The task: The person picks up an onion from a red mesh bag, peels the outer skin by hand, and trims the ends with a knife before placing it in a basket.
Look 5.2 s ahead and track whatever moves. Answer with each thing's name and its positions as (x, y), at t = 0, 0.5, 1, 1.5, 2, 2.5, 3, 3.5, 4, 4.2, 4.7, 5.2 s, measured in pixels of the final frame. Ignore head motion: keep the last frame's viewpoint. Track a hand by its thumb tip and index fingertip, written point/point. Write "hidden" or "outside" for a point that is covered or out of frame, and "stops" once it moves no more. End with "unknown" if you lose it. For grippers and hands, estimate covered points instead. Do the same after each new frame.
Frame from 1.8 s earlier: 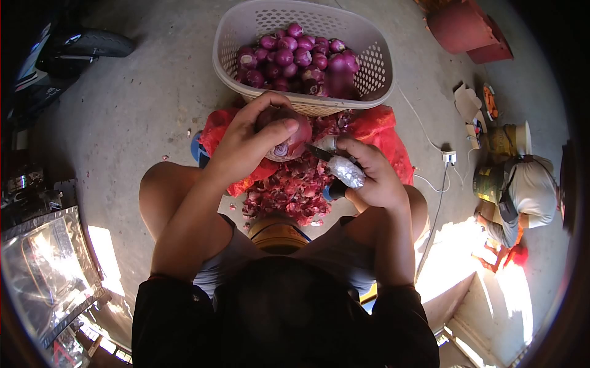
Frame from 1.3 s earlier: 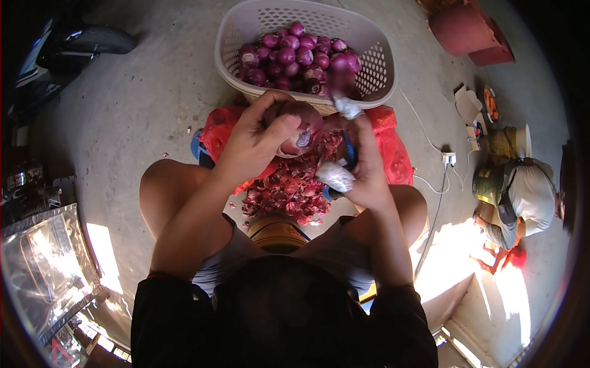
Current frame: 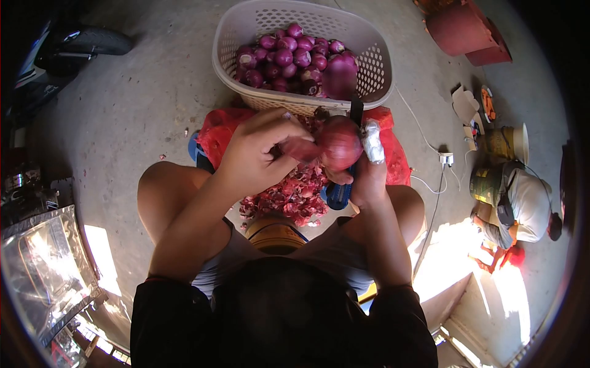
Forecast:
large red onion: (337, 143) (342, 147) (328, 144) (299, 129) (296, 134) (287, 128) (288, 122) (284, 115) (275, 107) (278, 105) (296, 126) (301, 136)
small knife with blue handle: (356, 120) (368, 124) (376, 123) (366, 143) (337, 135) (326, 135) (321, 138) (312, 136) (307, 136) (344, 127) (337, 125) (338, 144)
left hand: (297, 152)/(306, 136) (308, 161)/(317, 108) (327, 173)/(326, 116) (308, 143)/(303, 90) (303, 148)/(310, 102) (291, 133)/(293, 94) (265, 116)/(287, 90) (250, 106)/(291, 93) (244, 99)/(273, 82) (260, 108)/(268, 77) (292, 141)/(295, 92) (298, 154)/(308, 104)
right hand: (369, 129)/(328, 131) (354, 141)/(349, 112) (353, 125)/(351, 110) (341, 147)/(357, 115) (346, 161)/(338, 134) (337, 164)/(330, 133) (319, 166)/(317, 138) (310, 165)/(313, 139) (310, 164)/(314, 143) (340, 152)/(344, 126) (335, 144)/(341, 122) (325, 161)/(332, 140)

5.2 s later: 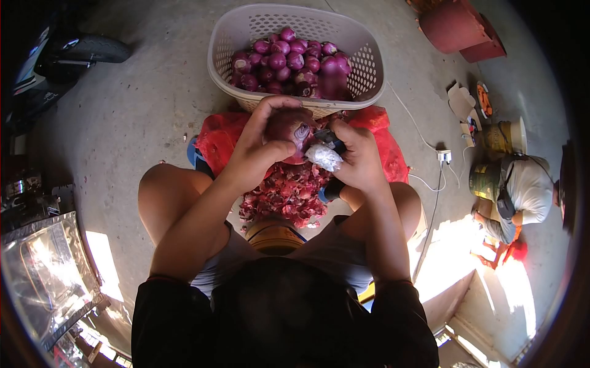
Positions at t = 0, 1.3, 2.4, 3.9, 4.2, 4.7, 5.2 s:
large red onion: (290, 133) (288, 136) (282, 120) (284, 121) stops
small knife with blue handle: (328, 141) (318, 152) (331, 137) (327, 142) (330, 142) stops
left hand: (288, 150)/(297, 103) (282, 147)/(296, 107) (301, 140)/(282, 88) (302, 144)/(287, 92) stops
right hand: (316, 157)/(323, 136) (317, 165)/(322, 152) (314, 149)/(321, 125) (316, 151)/(330, 117) (311, 150)/(322, 115) (312, 148)/(318, 117) (316, 139)/(321, 113)

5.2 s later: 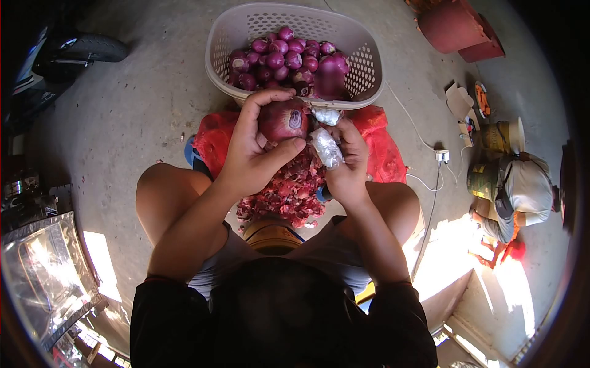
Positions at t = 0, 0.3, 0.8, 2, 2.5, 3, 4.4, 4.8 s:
large red onion: (284, 122) (286, 124) (280, 122) (283, 136) (282, 136) (282, 135) (286, 121) (282, 122)
small knife with blue handle: (330, 140) (334, 129) (338, 123) (324, 148) (324, 148) (326, 148) (324, 135) (344, 126)
left hand: (302, 143)/(286, 92) (299, 147)/(286, 94) (297, 145)/(273, 90) (297, 149)/(294, 107) (290, 148)/(294, 108) (288, 147)/(291, 106) (304, 140)/(288, 97) (280, 131)/(274, 91)
right hand: (315, 139)/(319, 113) (331, 131)/(330, 105) (328, 134)/(345, 103) (313, 163)/(321, 131) (316, 165)/(320, 131) (307, 154)/(316, 124) (317, 145)/(326, 123) (339, 124)/(346, 105)

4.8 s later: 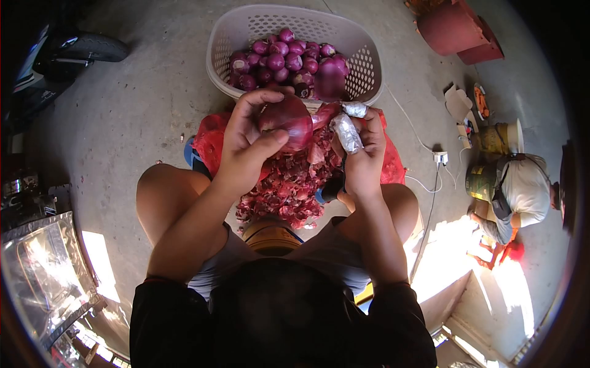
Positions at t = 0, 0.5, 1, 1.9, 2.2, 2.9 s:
small knife with blue handle: (345, 127) (355, 146) (327, 148) (321, 140) (326, 137) (333, 151)
left hand: (283, 131)/(277, 93) (297, 137)/(288, 88) (302, 151)/(299, 104) (297, 151)/(299, 99) (293, 147)/(296, 100) (292, 153)/(300, 97)
right hand: (340, 125)/(347, 107) (331, 144)/(358, 102) (322, 163)/(323, 128) (314, 149)/(315, 124) (316, 146)/(321, 122) (311, 161)/(322, 122)

